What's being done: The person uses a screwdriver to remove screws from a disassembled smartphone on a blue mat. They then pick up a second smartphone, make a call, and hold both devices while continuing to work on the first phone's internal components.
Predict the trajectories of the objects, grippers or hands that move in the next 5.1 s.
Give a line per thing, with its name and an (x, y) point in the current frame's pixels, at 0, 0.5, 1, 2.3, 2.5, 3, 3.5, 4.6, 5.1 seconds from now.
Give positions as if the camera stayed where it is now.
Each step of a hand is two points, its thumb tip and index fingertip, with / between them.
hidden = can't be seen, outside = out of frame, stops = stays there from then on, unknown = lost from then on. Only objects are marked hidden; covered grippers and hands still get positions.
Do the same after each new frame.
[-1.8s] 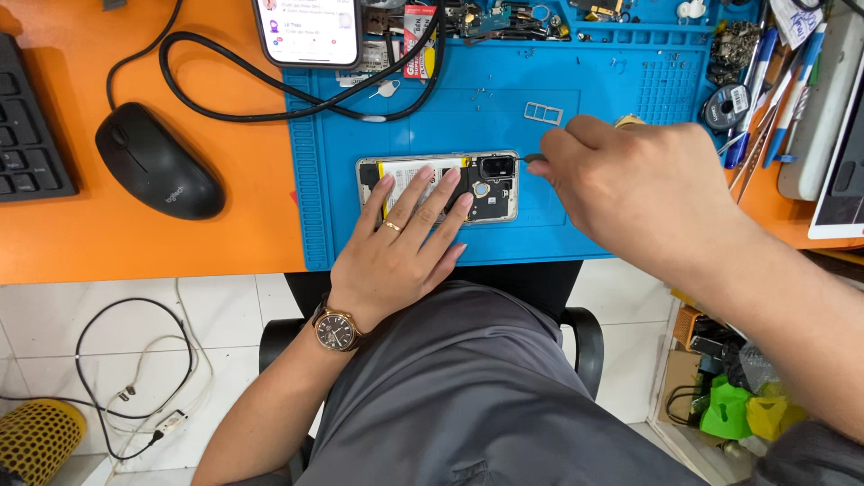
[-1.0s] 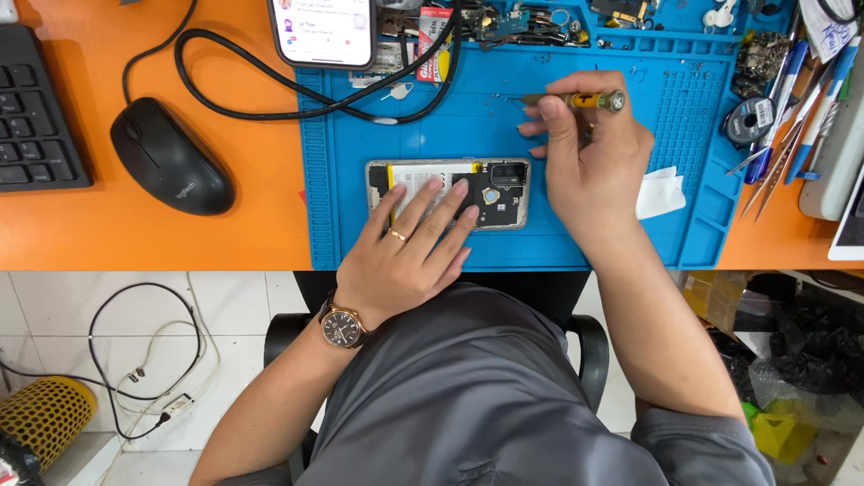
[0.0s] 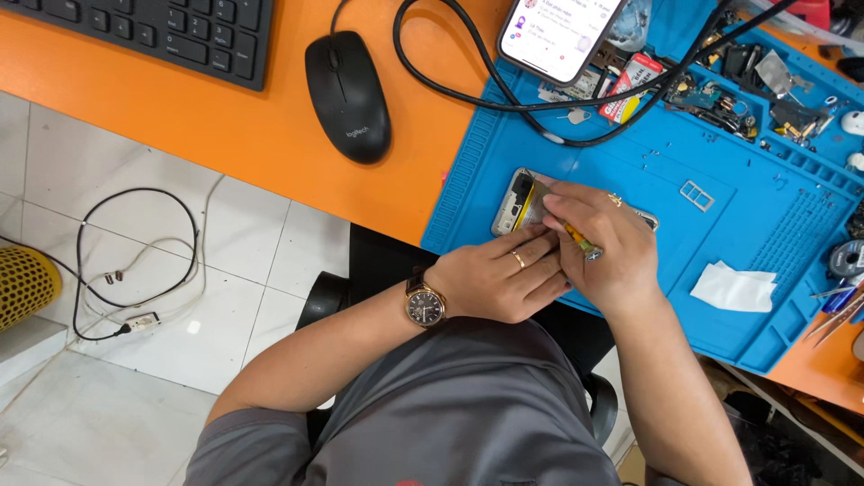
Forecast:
yellow-handled precision screwdriver: (568, 228) (569, 228) (569, 227) hidden hidden (556, 140) (822, 233) (736, 274) (819, 244)
smartphone with back cover removed: (574, 224) (574, 224) (574, 224) (574, 224) (574, 224) (574, 224) (579, 225) (641, 190) (606, 252)
left hand: (568, 291)/(568, 270) (566, 289)/(569, 268) (567, 290)/(568, 271) (571, 290)/(569, 269) (571, 288)/(570, 270) (556, 287)/(530, 284) (570, 280)/(581, 192) (621, 185)/(682, 210) (608, 301)/(646, 227)
right hand: (547, 219)/(546, 205) (542, 219)/(544, 206) (542, 220)/(547, 203) (525, 172)/(588, 194) (524, 167)/(583, 193) (539, 181)/(532, 187) (791, 228)/(791, 226) (735, 270)/(735, 267) (821, 241)/(794, 234)

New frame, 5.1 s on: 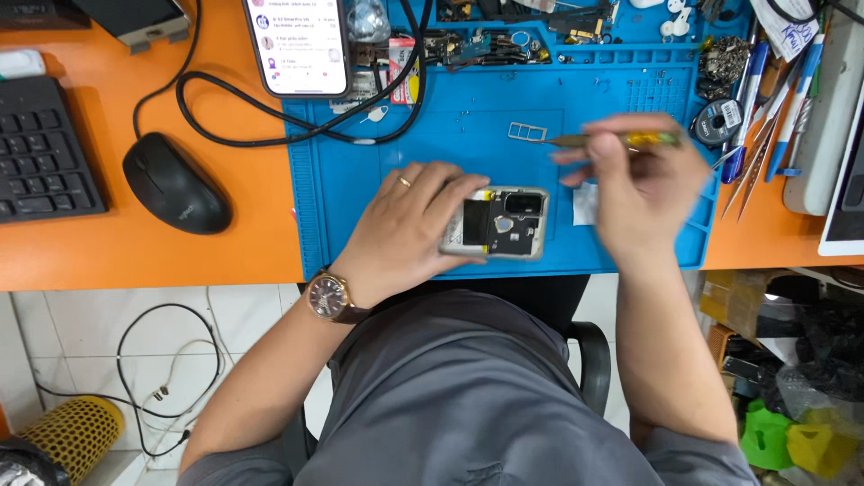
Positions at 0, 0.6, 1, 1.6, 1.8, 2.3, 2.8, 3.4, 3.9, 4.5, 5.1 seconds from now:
yellow-handled precision screwdriver: (607, 140) (507, 112) (527, 178) (448, 213) (446, 213) (446, 212) (448, 203) (448, 203) (443, 211) (418, 245) hidden
left hand: (490, 263)/(482, 185) (485, 261)/(474, 184) (474, 272)/(466, 176) (418, 253)/(388, 237) (410, 255)/(393, 238) (409, 259)/(397, 232) (405, 252)/(394, 227) (400, 250)/(391, 224) (405, 250)/(397, 230) (401, 246)/(388, 223) (389, 245)/(373, 223)
right hand: (599, 139)/(592, 139) (488, 121)/(500, 113) (523, 185)/(534, 168) (439, 220)/(449, 208) (450, 219)/(448, 215) (451, 217)/(450, 214) (450, 207)/(447, 205) (452, 211)/(451, 209) (443, 216)/(445, 214) (394, 247)/(394, 238) (419, 221)/(407, 231)

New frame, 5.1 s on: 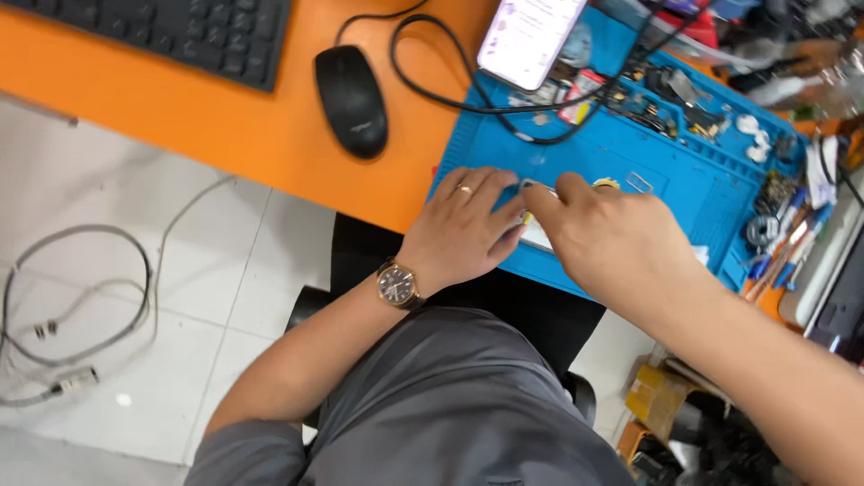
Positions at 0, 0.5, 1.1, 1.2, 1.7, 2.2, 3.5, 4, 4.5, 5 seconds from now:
yellow-handled precision screwdriver: hidden hidden (736, 163) (737, 158) (687, 156) (690, 157) (571, 228) (567, 227) hidden hidden
left hand: (522, 227)/(523, 202) (522, 234)/(527, 206) (531, 234)/(536, 215) (531, 234)/(536, 215) (531, 234)/(534, 216) (532, 232)/(527, 216) (477, 217)/(518, 193) (481, 215)/(520, 192) (490, 219)/(511, 199) (498, 214)/(517, 192)
right hand: (572, 214)/(560, 218) (564, 207)/(570, 232) (726, 158)/(727, 161) (726, 152)/(727, 155) (678, 154)/(684, 151) (683, 154)/(686, 155) (562, 225)/(566, 220) (545, 222)/(550, 222) (546, 199)/(547, 208) (523, 210)/(572, 233)

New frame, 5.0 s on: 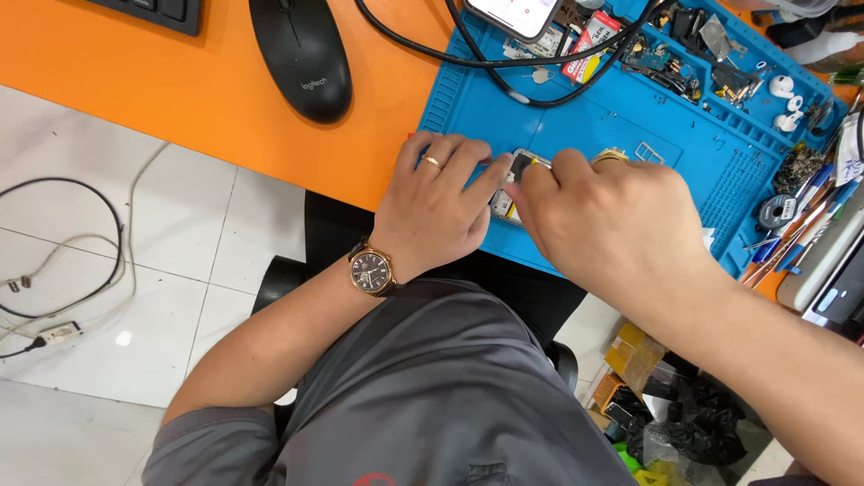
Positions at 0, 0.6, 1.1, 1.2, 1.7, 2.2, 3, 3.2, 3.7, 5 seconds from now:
yellow-handled precision screwdriver: hidden (784, 115) (707, 114) (715, 116) (590, 206) (586, 208) (576, 216) (574, 215) (569, 218) (566, 232)
left hand: (484, 191)/(508, 165) (498, 198)/(507, 196) (491, 202)/(504, 201) (493, 202)/(505, 199) (528, 216)/(527, 189) (519, 209)/(518, 212) (517, 210)/(514, 209) (519, 208)/(515, 206) (512, 226)/(528, 201) (513, 215)/(512, 208)
right hand: (512, 190)/(567, 220) (782, 107)/(780, 106) (699, 110)/(701, 112) (712, 110)/(709, 112) (606, 213)/(589, 210) (590, 213)/(576, 209) (598, 218)/(588, 213) (587, 224)/(578, 217) (569, 222)/(568, 217) (562, 235)/(558, 230)

